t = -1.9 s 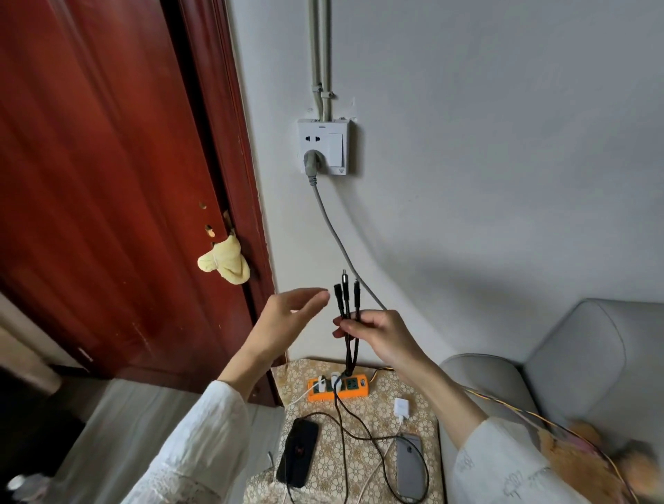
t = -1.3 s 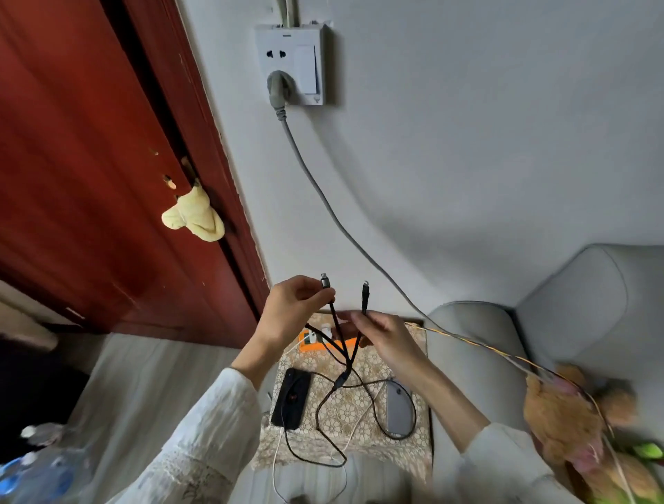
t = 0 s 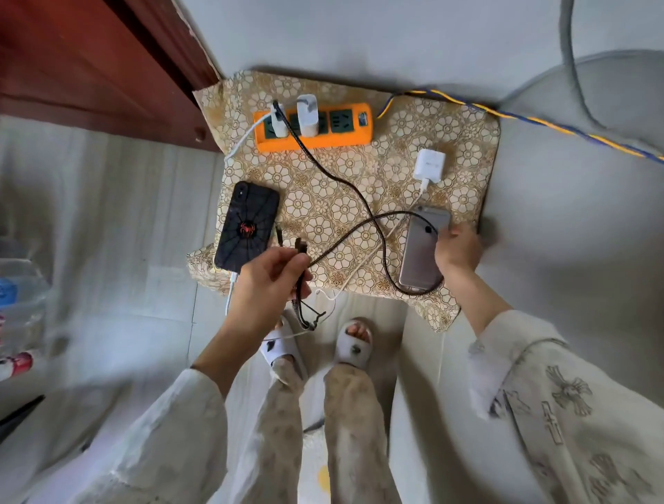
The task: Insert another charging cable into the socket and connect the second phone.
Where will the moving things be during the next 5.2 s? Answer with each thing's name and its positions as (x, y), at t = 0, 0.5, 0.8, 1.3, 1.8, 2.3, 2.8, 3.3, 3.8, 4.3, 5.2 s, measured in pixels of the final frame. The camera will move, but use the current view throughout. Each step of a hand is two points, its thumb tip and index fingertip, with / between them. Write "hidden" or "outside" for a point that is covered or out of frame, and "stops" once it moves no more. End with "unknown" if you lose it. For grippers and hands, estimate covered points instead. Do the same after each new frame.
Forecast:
black multi-head charging cable: (327, 251) (356, 225) (367, 229) (283, 316) (237, 322) (250, 314) (262, 315) (245, 332) (282, 285) (334, 257) (335, 406)
silver iPhone: (423, 247) (423, 247) (453, 234) (396, 241) (384, 243) (386, 242) (391, 245) (373, 251) (401, 256) (432, 291) (416, 305)
left hand: (302, 256)/(310, 261) (311, 266)/(318, 271) (306, 284)/(319, 278) (338, 295)/(357, 290) (324, 295)/(339, 282) (324, 292)/(343, 279) (327, 301)/(345, 288) (308, 312)/(329, 320) (334, 308)/(342, 305) (312, 271)/(304, 246) (330, 398)/(330, 413)
right hand: (443, 228)/(445, 235) (411, 234)/(424, 234) (457, 220)/(464, 217) (406, 225)/(407, 228) (395, 227)/(394, 233) (398, 226)/(394, 230) (403, 227)/(398, 230) (387, 243)/(386, 228) (412, 247)/(409, 242) (434, 278)/(438, 275) (418, 280)/(425, 275)

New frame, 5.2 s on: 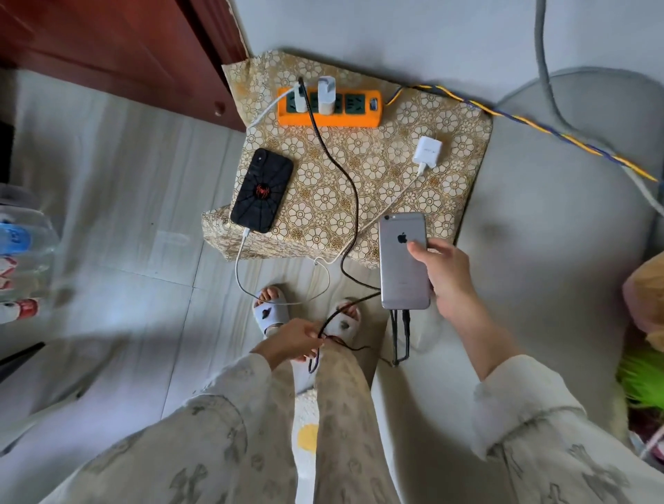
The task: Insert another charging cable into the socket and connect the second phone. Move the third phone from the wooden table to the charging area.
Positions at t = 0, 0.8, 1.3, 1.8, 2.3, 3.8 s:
black multi-head charging cable: (332, 315) (301, 249) stops
silver iPhone: (404, 261) (316, 206) (304, 200) stops
left hand: (323, 340)/(321, 349) (244, 242)/(257, 203) (241, 242)/(260, 204) (139, 310)/(132, 279) outside unknown
right hand: (407, 241)/(414, 239) (327, 205)/(328, 201) (320, 204)/(326, 200) (223, 265)/(227, 268) outside unknown

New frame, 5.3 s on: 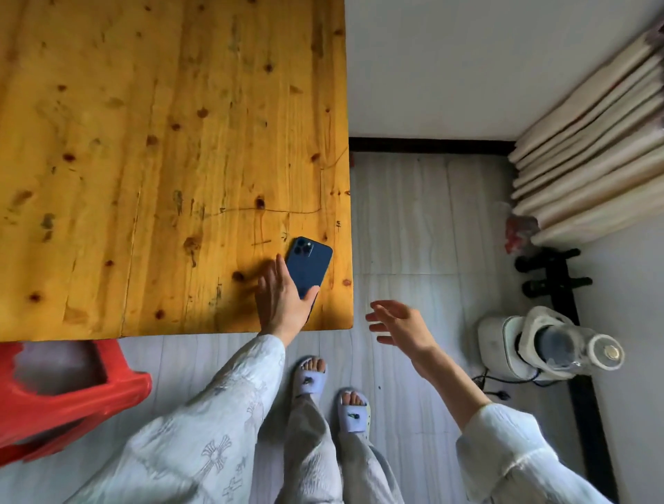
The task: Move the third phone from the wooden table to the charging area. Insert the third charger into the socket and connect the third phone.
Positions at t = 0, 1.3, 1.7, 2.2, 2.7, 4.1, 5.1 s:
dark blue iPhone: (306, 267) (530, 461) hidden hidden hidden hidden hidden
left hand: (315, 285)/(274, 254) (495, 407)/(505, 401) outside unknown
right hand: (375, 305)/(368, 304) (584, 494)/(565, 470) unknown

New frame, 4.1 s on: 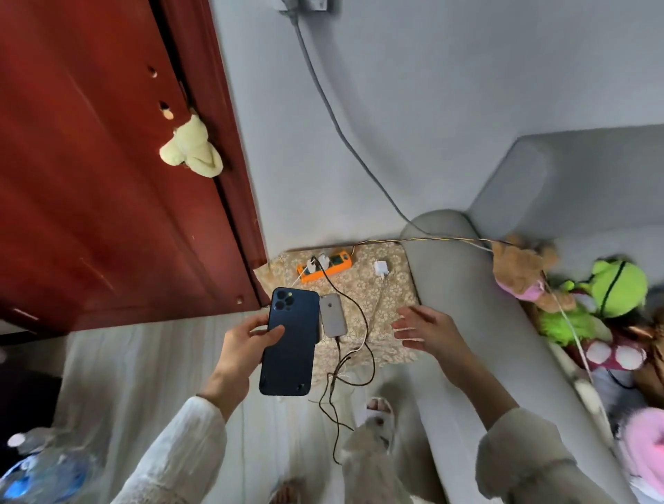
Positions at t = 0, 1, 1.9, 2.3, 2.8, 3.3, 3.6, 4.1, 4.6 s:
dark blue iPhone: (289, 342) (334, 300) (349, 306) stops
white charger plug: (381, 268) (381, 268) (349, 251) (340, 252) (338, 253) stops
white charging cable: (370, 327) (370, 327) (372, 295) stops
left hand: (283, 328)/(285, 318) (327, 298)/(324, 294) (341, 304)/(341, 303) (330, 301)/(333, 304) (315, 269)/(310, 257) (306, 270)/(307, 258) (306, 270)/(307, 259) (310, 292)/(301, 278) (314, 268)/(308, 256)
right hand: (400, 307)/(394, 313) (374, 272)/(387, 267) (356, 255)/(350, 242) (346, 253)/(338, 241) (343, 256)/(333, 245) (339, 260)/(330, 249) (336, 263)/(327, 251) (337, 263)/(332, 244) (336, 261)/(327, 247)

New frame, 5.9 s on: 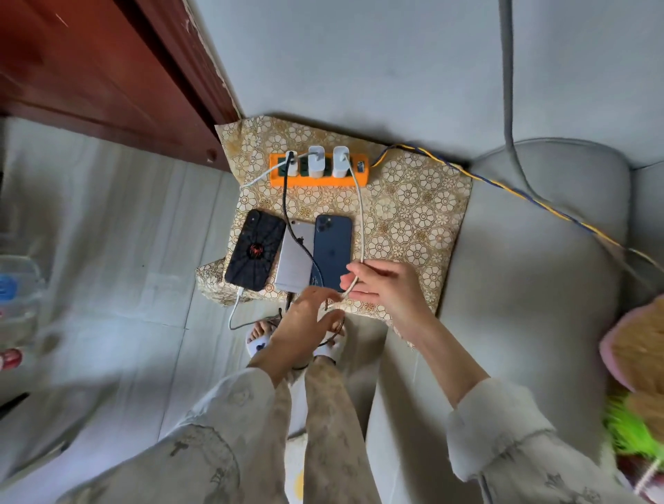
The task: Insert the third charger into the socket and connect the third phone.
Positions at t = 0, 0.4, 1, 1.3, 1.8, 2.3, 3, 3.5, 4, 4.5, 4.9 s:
white charging cable: (355, 281) (299, 276) (331, 316) (359, 317) (362, 322) (308, 293) (332, 330) (363, 335) (375, 371) (365, 338) (381, 362)
left hand: (339, 308)/(338, 295) (311, 295)/(313, 306) (291, 311)/(302, 307) (300, 343)/(314, 327) (331, 354)/(331, 357) (279, 271)/(296, 277) (235, 319)/(202, 299) (333, 350)/(338, 354) (320, 407)/(322, 410) (329, 299)/(329, 263) (354, 311)/(346, 300)
right hand: (350, 268)/(346, 265) (343, 306)/(336, 289) (315, 326)/(310, 333) (332, 336)/(323, 342) (369, 310)/(359, 320) (336, 345)/(329, 348) (395, 335)/(395, 327) (408, 326)/(409, 322) (435, 298)/(424, 300) (411, 291)/(405, 294) (433, 291)/(424, 295)

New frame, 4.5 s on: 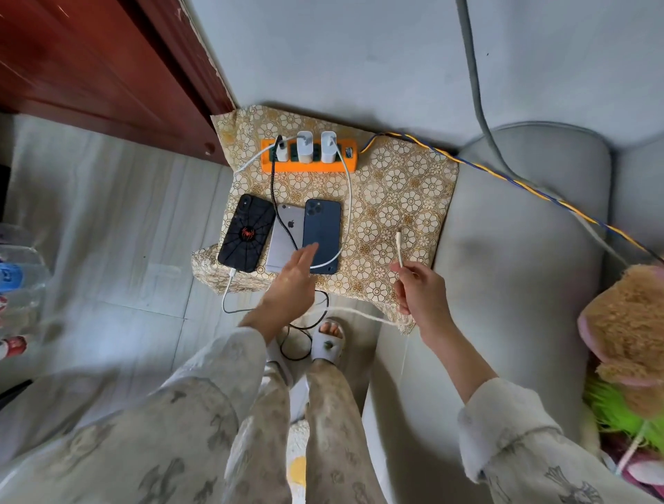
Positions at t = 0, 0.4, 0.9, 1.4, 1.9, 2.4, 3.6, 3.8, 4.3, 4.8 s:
dark blue iPhone: (322, 235) (322, 235) (322, 235) (330, 229) (341, 239) (331, 245) (300, 254) (305, 255) (325, 254) (405, 270)
white charging cable: (348, 310) (361, 332) (360, 272) (361, 271) (378, 246) (393, 238) (379, 242) (379, 241) (378, 245) (358, 269)
left hand: (315, 276)/(315, 241) (341, 289)/(333, 279) (325, 256)/(306, 229) (339, 251)/(317, 216) (354, 256)/(327, 215) (321, 241)/(319, 240) (289, 254)/(290, 249) (293, 255)/(294, 247) (314, 251)/(315, 245) (337, 270)/(342, 243)
right hand: (393, 266)/(387, 269) (414, 266)/(404, 269) (397, 259)/(386, 262) (385, 266)/(379, 267) (393, 266)/(385, 270) (377, 273)/(371, 281) (345, 288)/(337, 294) (350, 292)/(340, 299) (353, 278)/(356, 270) (412, 285)/(407, 279)

